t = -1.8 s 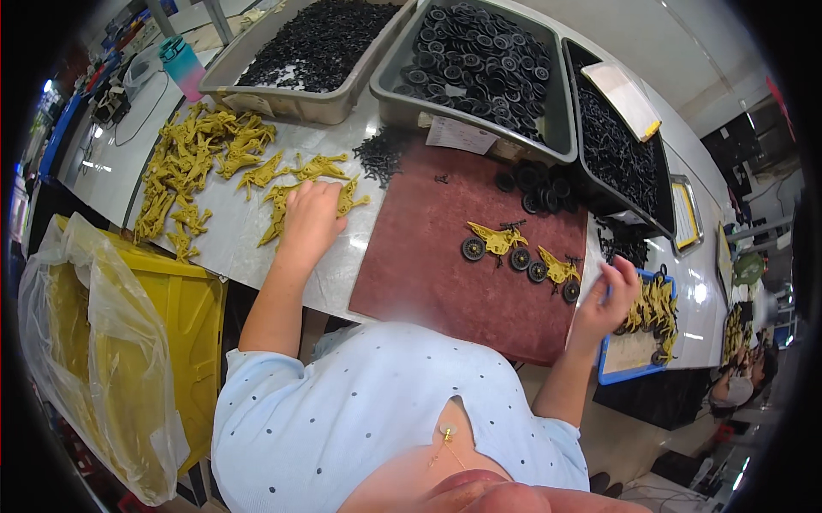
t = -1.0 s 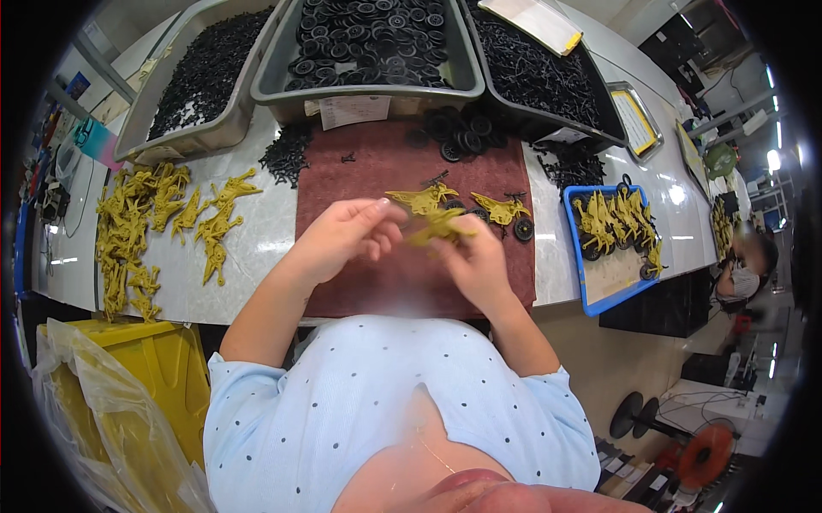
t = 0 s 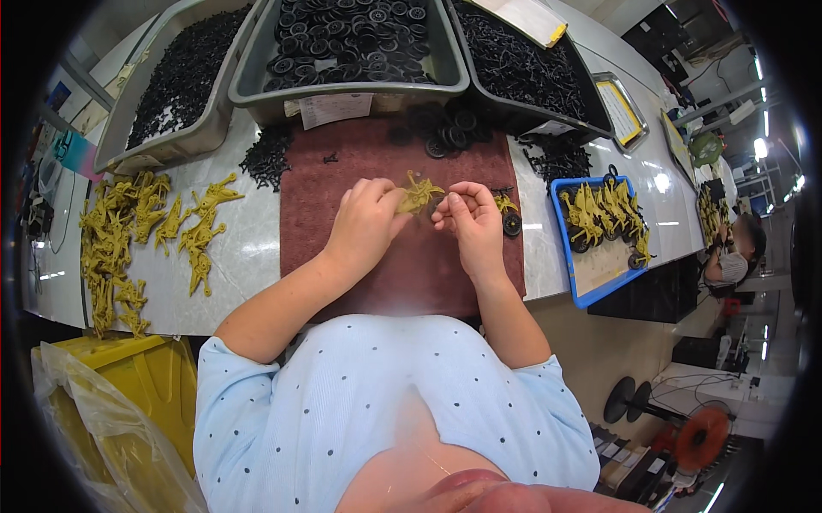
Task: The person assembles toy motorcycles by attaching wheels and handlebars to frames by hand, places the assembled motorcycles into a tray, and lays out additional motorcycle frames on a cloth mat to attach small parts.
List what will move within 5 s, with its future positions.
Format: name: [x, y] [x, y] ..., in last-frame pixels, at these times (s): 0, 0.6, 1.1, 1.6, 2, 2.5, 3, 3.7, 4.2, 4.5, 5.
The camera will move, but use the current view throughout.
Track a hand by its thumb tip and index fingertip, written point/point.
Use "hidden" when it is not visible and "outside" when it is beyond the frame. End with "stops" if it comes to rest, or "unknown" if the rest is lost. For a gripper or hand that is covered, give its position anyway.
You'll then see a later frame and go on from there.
yellow motorcycle frame half: [419, 194] [362, 159] [317, 214] [317, 214] [317, 214] [317, 214] [317, 214] [317, 214] [317, 214] [317, 214] [325, 207]
yellow toy motorcycle with black wheels: [411, 204] [411, 204] [414, 202] [396, 221] [398, 221] [395, 223] [392, 222] [393, 221] [393, 221] [394, 222] [387, 226]
small black handlebar: [423, 175] [423, 174] [424, 157] [438, 176] [418, 192] [404, 207] [399, 206] [398, 201] [397, 201] [397, 201] hidden
left hand: [402, 221]/[403, 190] [351, 197]/[357, 162] [397, 234]/[401, 186] [380, 238]/[384, 213] [386, 241]/[391, 210] [387, 242]/[388, 207] [386, 239]/[381, 196] [387, 236]/[382, 196] [387, 235]/[385, 192] [387, 235]/[386, 193] [321, 216]/[310, 186]
right hand: [451, 193]/[449, 188] [438, 163]/[437, 155] [423, 161]/[425, 150] [446, 174]/[444, 171] [424, 192]/[419, 186] [413, 203]/[411, 198] [412, 200]/[412, 198] [413, 202]/[410, 193] [414, 203]/[409, 194] [414, 204]/[408, 195] [398, 195]/[389, 182]

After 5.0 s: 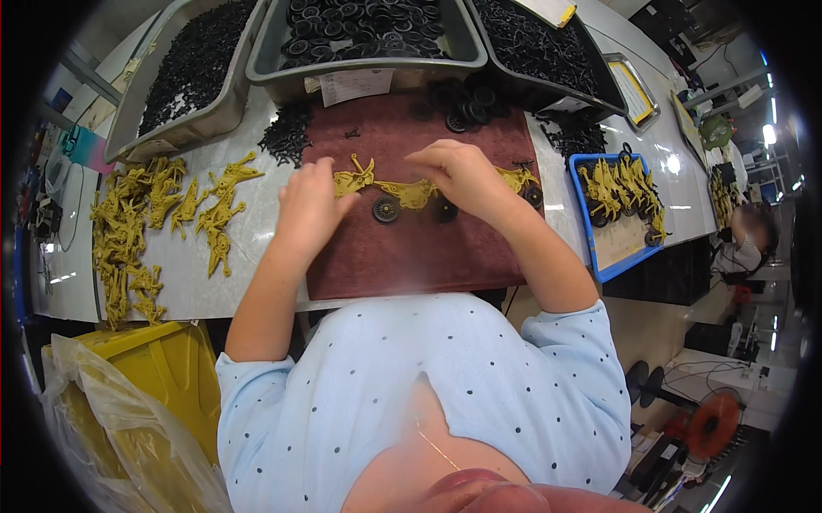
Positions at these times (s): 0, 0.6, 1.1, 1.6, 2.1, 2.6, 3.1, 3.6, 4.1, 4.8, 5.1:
yellow motorcycle frame half: [348, 182] [397, 186] [417, 189] [418, 194] [420, 194] [420, 197] [419, 199] [416, 207] [402, 196] [398, 204] [411, 207]
yellow toy motorcycle with black wheels: [411, 195] [411, 195] [418, 197] [418, 198] [420, 198] [420, 198] [418, 202] [416, 210] [402, 200] [398, 206] [411, 208]
left hand: [343, 192]/[332, 163] [391, 198]/[395, 191] [405, 211]/[410, 177] [403, 213]/[407, 183] [407, 215]/[409, 187] [406, 207]/[407, 188] [405, 212]/[401, 186] [401, 219]/[397, 197] [390, 188]/[389, 195] [398, 208]/[395, 190] [400, 207]/[399, 197]
right hand: [422, 168]/[412, 155] [416, 167]/[408, 151] [439, 181]/[442, 176] [430, 191]/[442, 179] [420, 201]/[441, 179] [413, 210]/[438, 164] [416, 209]/[443, 166] [422, 214]/[423, 190] [427, 191]/[430, 164] [416, 206]/[413, 192] [431, 206]/[416, 198]

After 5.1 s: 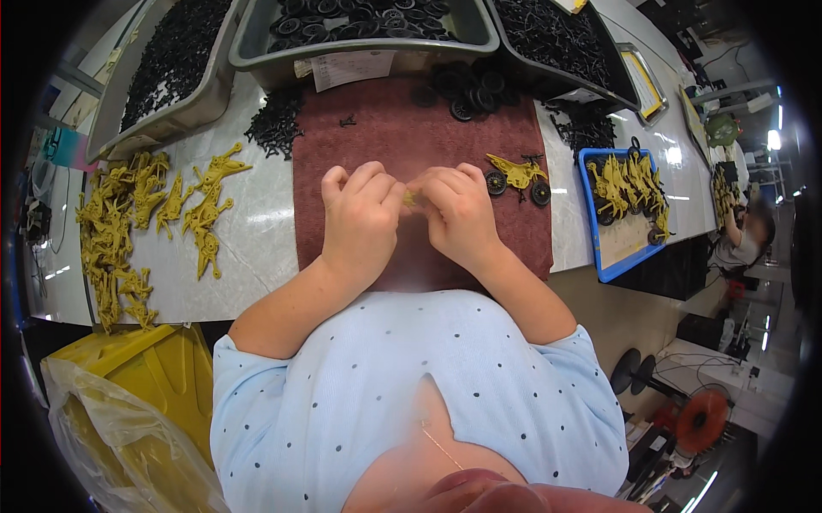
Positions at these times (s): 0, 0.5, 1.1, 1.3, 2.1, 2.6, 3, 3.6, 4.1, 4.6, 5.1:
yellow motorcycle frame half: [410, 198] [404, 199] [398, 200] [399, 202] [366, 201] stops
yellow toy motorcycle with black wheels: [410, 199] [404, 201] [398, 203] [399, 204] [366, 202] stops
yellow motorcycle frame half: [203, 217] [203, 217] [201, 204] [200, 200] [499, 190] [541, 206] [543, 173] [528, 173] stops
left hand: [400, 204]/[399, 193] [393, 206]/[388, 183] [230, 171]/[223, 140] [233, 174]/[228, 136] [470, 199]/[493, 148] [497, 216]/[522, 187] [514, 190]/[529, 158] [500, 187]/[511, 161] [497, 190]/[509, 166] [499, 186]/[508, 170] [497, 189]/[505, 172]
right hand: [433, 202]/[417, 194] [422, 206]/[409, 187] [422, 228]/[416, 199] [429, 220]/[423, 199] [480, 198]/[491, 158] [547, 203]/[543, 197] [546, 175]/[544, 174] [523, 173]/[535, 160] [517, 177]/[530, 165] [508, 179]/[523, 164] [498, 181]/[524, 167]

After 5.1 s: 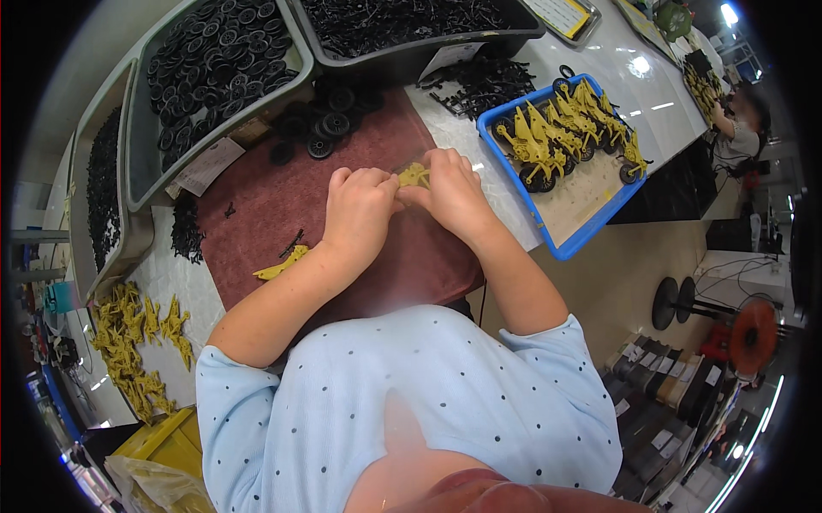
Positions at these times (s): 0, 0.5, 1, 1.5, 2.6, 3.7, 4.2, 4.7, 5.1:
yellow toy motorcycle with black wheels: [411, 178] [411, 175] [407, 192] [410, 194] [370, 234] [398, 229] [391, 235] [422, 227] [400, 226]
yellow motorcycle frame half: [411, 176] [411, 173] [406, 189] [410, 192] [366, 235] [397, 230] [391, 238] [422, 231] [400, 229]
left hand: [396, 205]/[396, 185] [395, 197]/[396, 183] [391, 208]/[385, 182] [395, 205]/[391, 192] [354, 252]/[374, 202] [361, 250]/[360, 215] [390, 267]/[359, 217] [390, 255]/[362, 215] [369, 256]/[366, 230]
right hand: [400, 194]/[426, 164] [403, 191]/[432, 166] [412, 203]/[419, 179] [411, 203]/[413, 181] [377, 258]/[389, 232] [413, 235]/[403, 225] [404, 255]/[397, 220] [419, 243]/[404, 210] [414, 250]/[439, 168]

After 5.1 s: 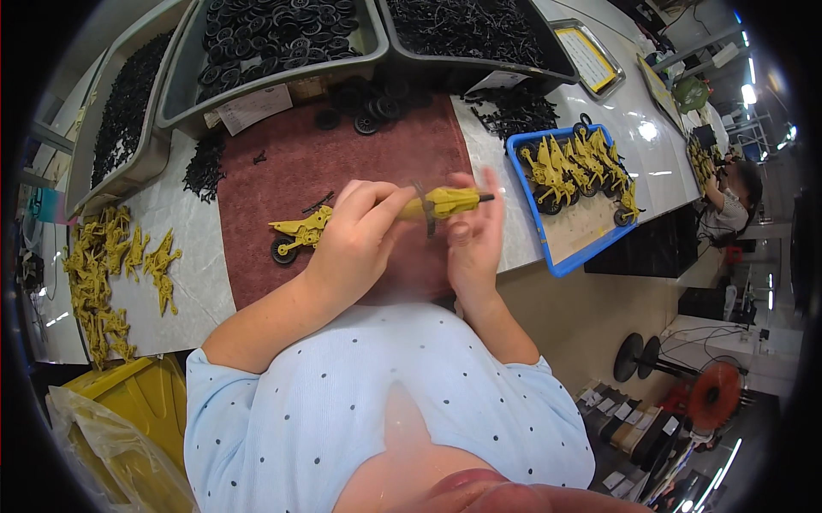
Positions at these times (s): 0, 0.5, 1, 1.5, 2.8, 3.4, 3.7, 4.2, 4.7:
yellow toy motorcycle with black wheels: [306, 232] [306, 232] [306, 232] [306, 232] hidden [279, 247] [299, 256] [631, 211] [623, 198]
yellow toy motorcycle with black wheels: [437, 205] [419, 218] [416, 214] [403, 229] [329, 221] [300, 232] [322, 240] [632, 206] [623, 190]
yellow motorcycle frame half: [437, 208] [419, 221] [414, 217] [402, 229] [330, 221] [298, 231] [319, 239] hidden hidden
left hand: [399, 228]/[408, 200] [387, 226]/[399, 199] [381, 222]/[396, 199] [377, 215]/[386, 219] [316, 233]/[317, 214] [233, 201]/[236, 190] [230, 190]/[233, 180] [235, 188]/[238, 179] [237, 190]/[241, 181]
right hand: [450, 226]/[477, 166] [420, 235]/[431, 204] [426, 226]/[425, 198] [471, 210]/[419, 198] [339, 243]/[348, 188] [313, 265]/[298, 218] [338, 265]/[328, 222] [619, 216]/[637, 221] [608, 203]/[634, 211]

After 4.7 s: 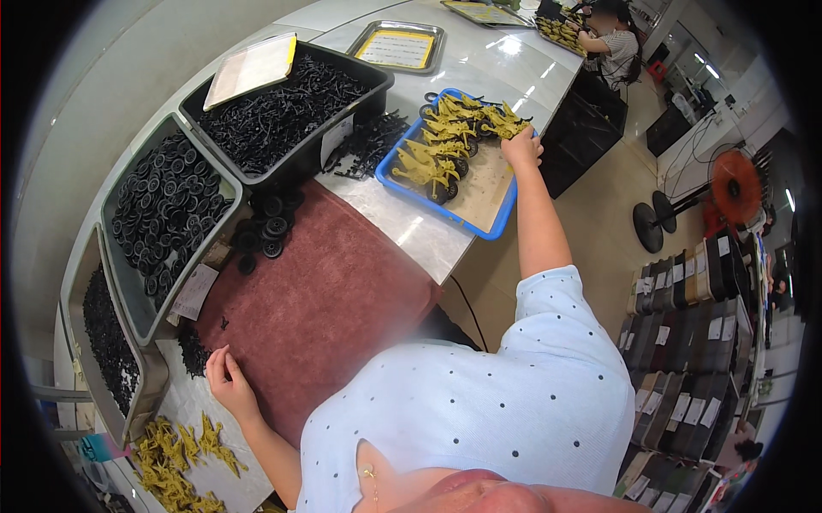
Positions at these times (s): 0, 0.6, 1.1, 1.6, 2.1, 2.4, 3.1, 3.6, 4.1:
right hand: [504, 142]/[530, 127] [505, 143]/[534, 128] [493, 135]/[515, 126] [459, 140]/[472, 139] [465, 138]/[460, 137] [462, 137]/[457, 136] [460, 134]/[460, 137] [485, 136]/[479, 132] [392, 155]/[375, 138]

